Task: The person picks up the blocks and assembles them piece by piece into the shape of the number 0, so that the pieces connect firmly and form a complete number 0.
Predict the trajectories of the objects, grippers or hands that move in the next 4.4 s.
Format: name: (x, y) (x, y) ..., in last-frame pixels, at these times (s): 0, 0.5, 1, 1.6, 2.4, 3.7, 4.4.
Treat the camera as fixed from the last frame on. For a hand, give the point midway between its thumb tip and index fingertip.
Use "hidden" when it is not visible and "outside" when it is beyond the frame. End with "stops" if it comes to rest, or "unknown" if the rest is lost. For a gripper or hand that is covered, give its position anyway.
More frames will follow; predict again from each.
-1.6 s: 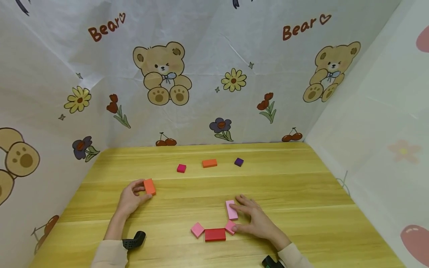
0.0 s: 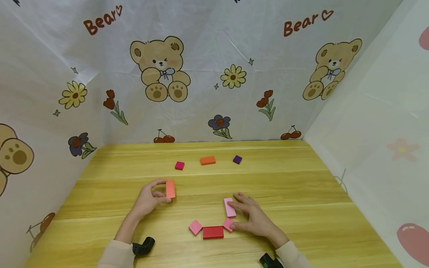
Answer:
orange rectangular block: (170, 189) (183, 198) (188, 203) (192, 207) stops
left hand: (170, 190) (184, 199) (189, 204) (193, 209) (193, 211) (194, 212) (190, 209)

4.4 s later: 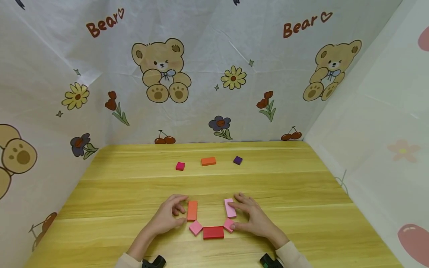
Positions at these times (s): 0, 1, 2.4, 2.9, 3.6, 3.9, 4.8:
left hand: (190, 209) (197, 216) stops
right hand: (232, 216) (231, 216) (233, 212) (240, 199) (246, 154) (244, 153) (242, 159)

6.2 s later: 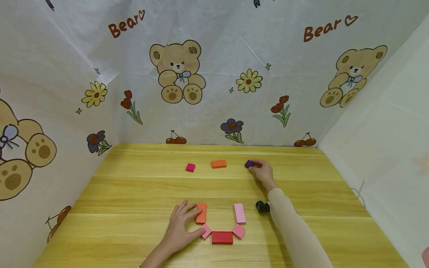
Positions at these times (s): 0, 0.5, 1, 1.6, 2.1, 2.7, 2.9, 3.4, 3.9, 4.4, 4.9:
purple square block: (249, 165) (252, 165) (247, 169) (240, 180) (237, 190) (236, 197) stops
right hand: (254, 165) (257, 165) (253, 170) (245, 181) (242, 190) (240, 196) stops

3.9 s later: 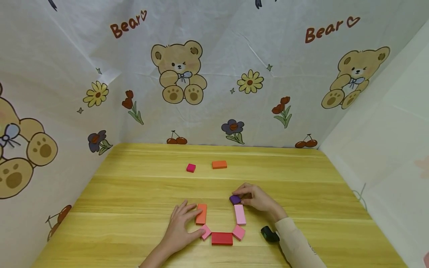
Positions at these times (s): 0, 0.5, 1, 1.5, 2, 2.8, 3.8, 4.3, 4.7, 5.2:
right hand: (240, 199) (239, 199) (239, 198) (245, 189) (243, 198) (241, 211) unknown

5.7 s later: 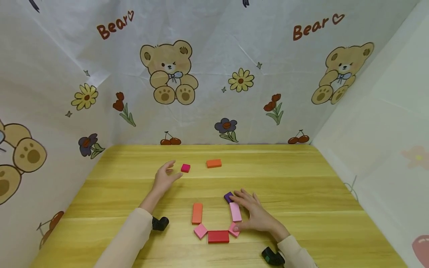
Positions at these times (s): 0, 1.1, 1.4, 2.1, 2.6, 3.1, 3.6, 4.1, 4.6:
magenta square block: (186, 168) (186, 168) (186, 169) (184, 167) (186, 172) (191, 179) (195, 187) (198, 193) (201, 196)
left hand: (180, 167) (187, 167) (187, 168) (185, 168) (186, 171) (191, 179) (196, 187) (200, 193) (202, 196)

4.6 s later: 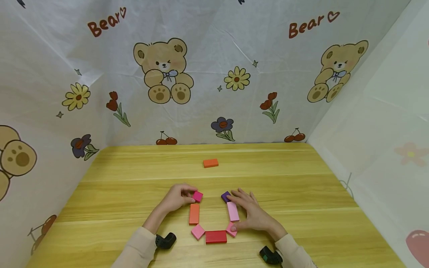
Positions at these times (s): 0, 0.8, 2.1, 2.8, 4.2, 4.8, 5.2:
left hand: (199, 196) (199, 197) (198, 198) (196, 196) (203, 213) (203, 216) unknown

